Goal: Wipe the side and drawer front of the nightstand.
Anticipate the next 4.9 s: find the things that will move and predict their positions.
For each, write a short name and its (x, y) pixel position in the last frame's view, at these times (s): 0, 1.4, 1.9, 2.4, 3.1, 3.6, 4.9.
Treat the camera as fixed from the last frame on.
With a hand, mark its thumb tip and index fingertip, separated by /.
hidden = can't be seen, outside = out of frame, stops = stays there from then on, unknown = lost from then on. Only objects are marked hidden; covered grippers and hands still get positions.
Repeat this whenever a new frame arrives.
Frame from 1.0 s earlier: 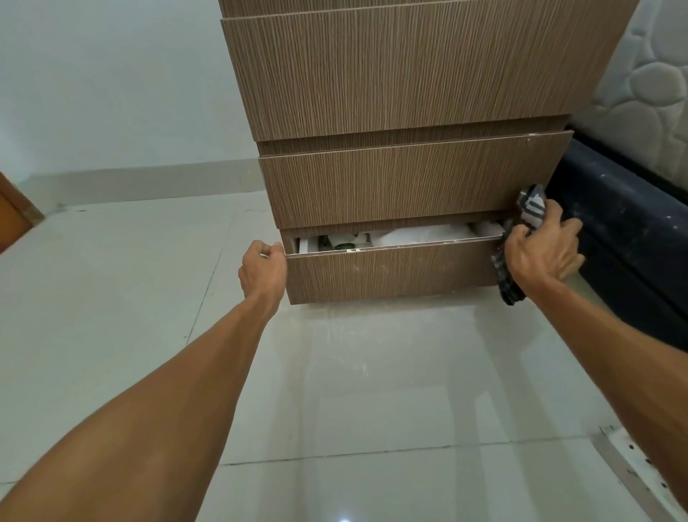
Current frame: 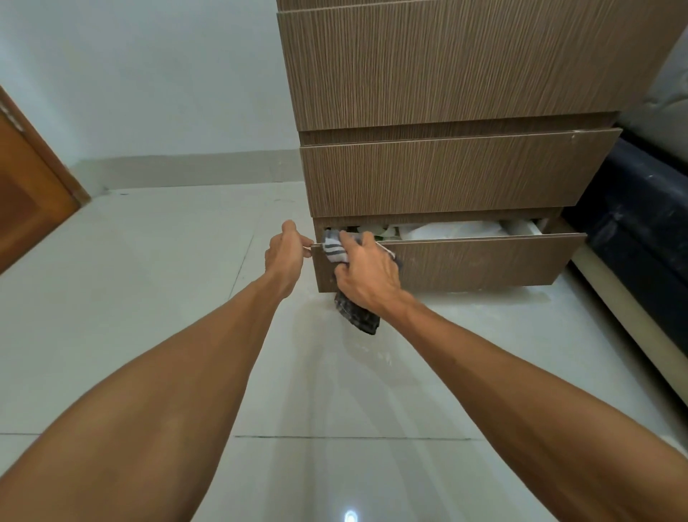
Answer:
gray plaid rag: (353, 296) (365, 242) (426, 258) (538, 264) (470, 273) (347, 280) (419, 307)
bottom wooden nightstand drawer: (443, 264) (446, 263) (442, 263) (442, 265) (439, 263) (446, 260) (438, 249)
left hand: (287, 227)/(313, 244) (327, 194)/(334, 230) (356, 206)/(337, 236) (360, 213)/(338, 239) (358, 217)/(340, 240) (356, 216)/(338, 235) (332, 233)/(313, 238)
right hand: (342, 261)/(342, 232) (349, 283)/(323, 269) (427, 295)/(395, 279) (540, 301)/(512, 270) (488, 259)/(498, 250) (359, 287)/(366, 273) (434, 307)/(419, 293)

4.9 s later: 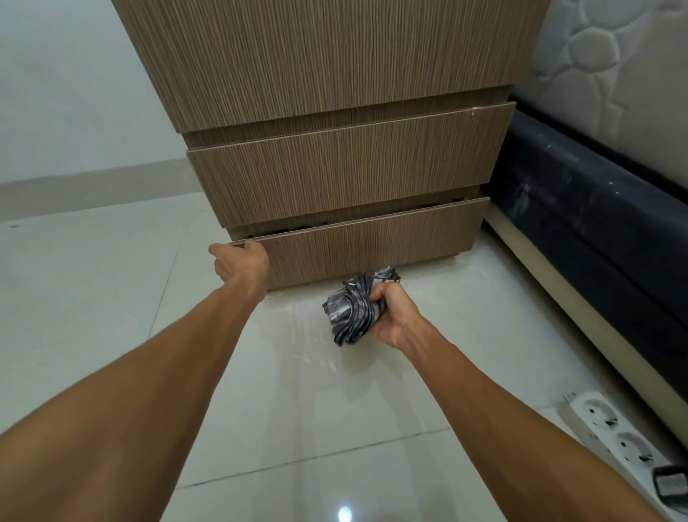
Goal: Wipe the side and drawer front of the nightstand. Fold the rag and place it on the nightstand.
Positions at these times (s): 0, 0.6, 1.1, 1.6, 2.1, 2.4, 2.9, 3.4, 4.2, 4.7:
gray plaid rag: (355, 307) (434, 269) (399, 257) (305, 279) (246, 321) (268, 308) (340, 265) (392, 20) outside outside
left hand: (248, 243)/(230, 250) (246, 242)/(229, 241) (244, 236)/(228, 239) (243, 235)/(230, 239) (226, 239)/(225, 238) (235, 260)/(239, 271) (308, 231)/(305, 237) outside outside outside
right hand: (368, 305)/(353, 292) (444, 267)/(448, 259) (415, 240)/(417, 245) (316, 269)/(315, 266) (262, 303)/(250, 298) (287, 295)/(272, 291) (340, 184)/(324, 224) outside outside outside

